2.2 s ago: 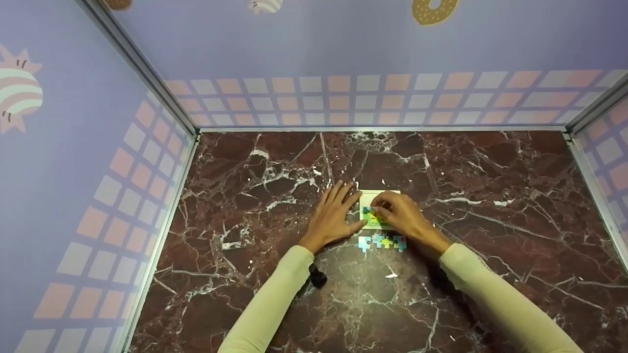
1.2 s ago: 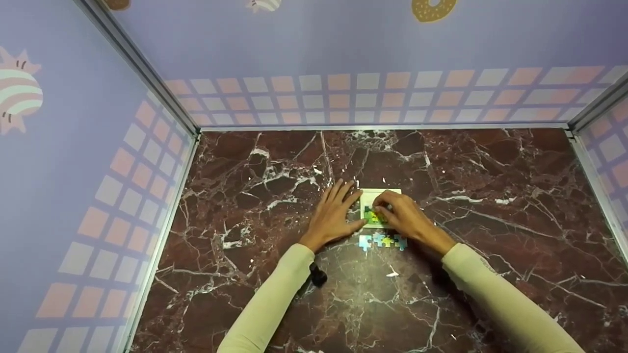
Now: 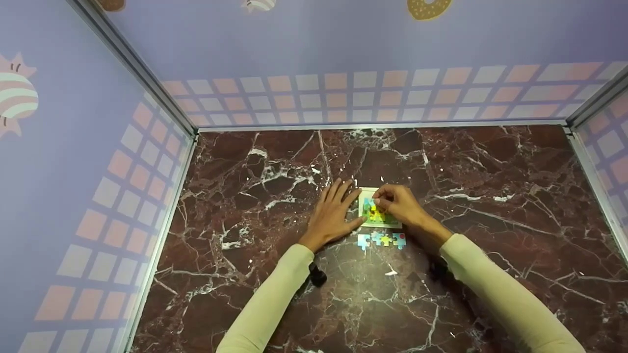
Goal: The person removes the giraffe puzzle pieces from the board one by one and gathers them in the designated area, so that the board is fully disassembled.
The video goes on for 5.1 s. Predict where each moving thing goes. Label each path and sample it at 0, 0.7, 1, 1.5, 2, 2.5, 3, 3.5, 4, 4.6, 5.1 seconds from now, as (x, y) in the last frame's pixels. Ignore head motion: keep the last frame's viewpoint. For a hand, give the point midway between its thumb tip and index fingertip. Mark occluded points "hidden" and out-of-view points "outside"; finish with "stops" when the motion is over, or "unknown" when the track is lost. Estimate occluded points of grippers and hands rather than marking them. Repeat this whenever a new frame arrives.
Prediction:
light blue puzzle piece with yellow corner: (369, 205) (370, 217) (371, 228) (369, 245) (366, 253) stops
right hand: (371, 197) (372, 209) (373, 222) (370, 237) (368, 245) (365, 248) (365, 248) (363, 251) (374, 228) (380, 206) (377, 199)

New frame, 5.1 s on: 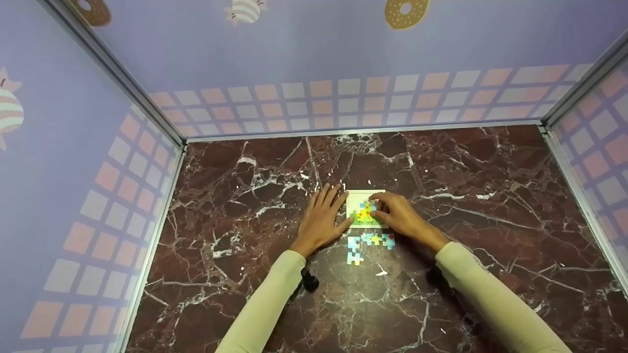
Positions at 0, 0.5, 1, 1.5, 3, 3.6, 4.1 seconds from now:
yellow and blue giraffe puzzle piece: (366, 209) (365, 209) (365, 207) (365, 207) (374, 211) (376, 225) (376, 239)
right hand: (365, 202) (363, 203) (364, 202) (364, 202) (376, 206) (378, 217) (375, 230)

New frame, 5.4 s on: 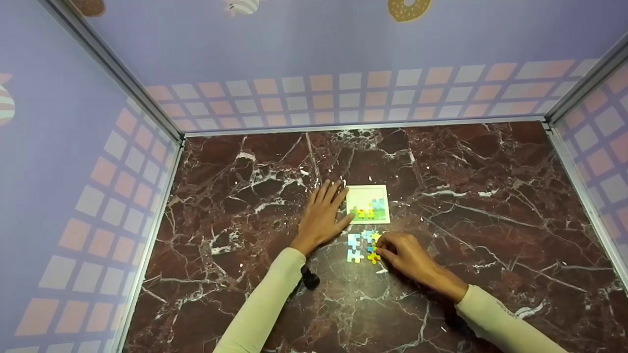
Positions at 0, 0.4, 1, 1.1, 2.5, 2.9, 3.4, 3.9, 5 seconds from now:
right hand: (372, 247) (372, 247) (376, 237) (378, 233) (380, 201) (378, 198) (377, 200) (377, 199) (388, 210)

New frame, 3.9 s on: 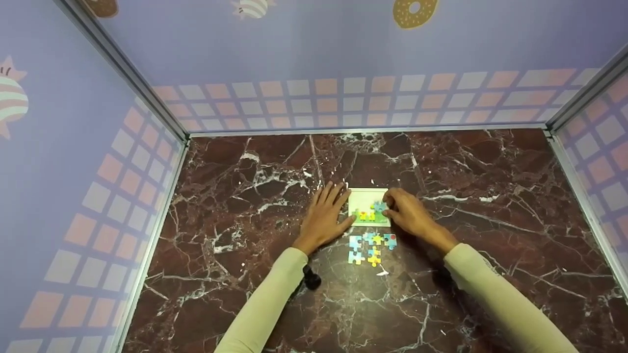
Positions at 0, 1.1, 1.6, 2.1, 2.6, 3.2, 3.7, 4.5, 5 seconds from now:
light blue and green puzzle piece: (379, 207) (382, 217) (391, 240) (390, 250) (389, 255) stops
right hand: (379, 202) (389, 213) (394, 229) (393, 244) (391, 249) (392, 248) (391, 250) (389, 227) (375, 215)

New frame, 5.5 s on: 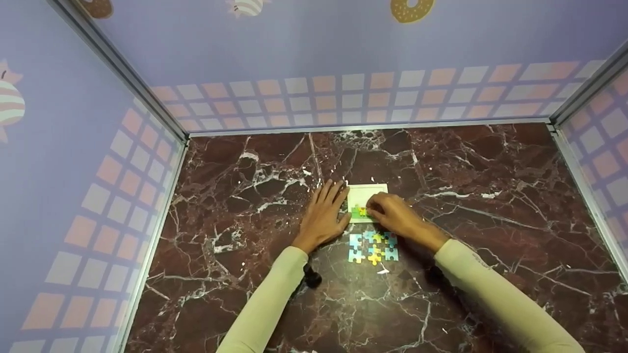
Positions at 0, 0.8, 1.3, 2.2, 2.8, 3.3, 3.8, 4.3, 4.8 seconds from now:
green corner puzzle piece: (357, 212) (357, 213) (356, 213) (360, 214) (363, 244) (359, 263) (356, 270) stops
right hand: (363, 207) (359, 210) (359, 208) (361, 208) (364, 237) (360, 258) (357, 265) (357, 264) (362, 252)

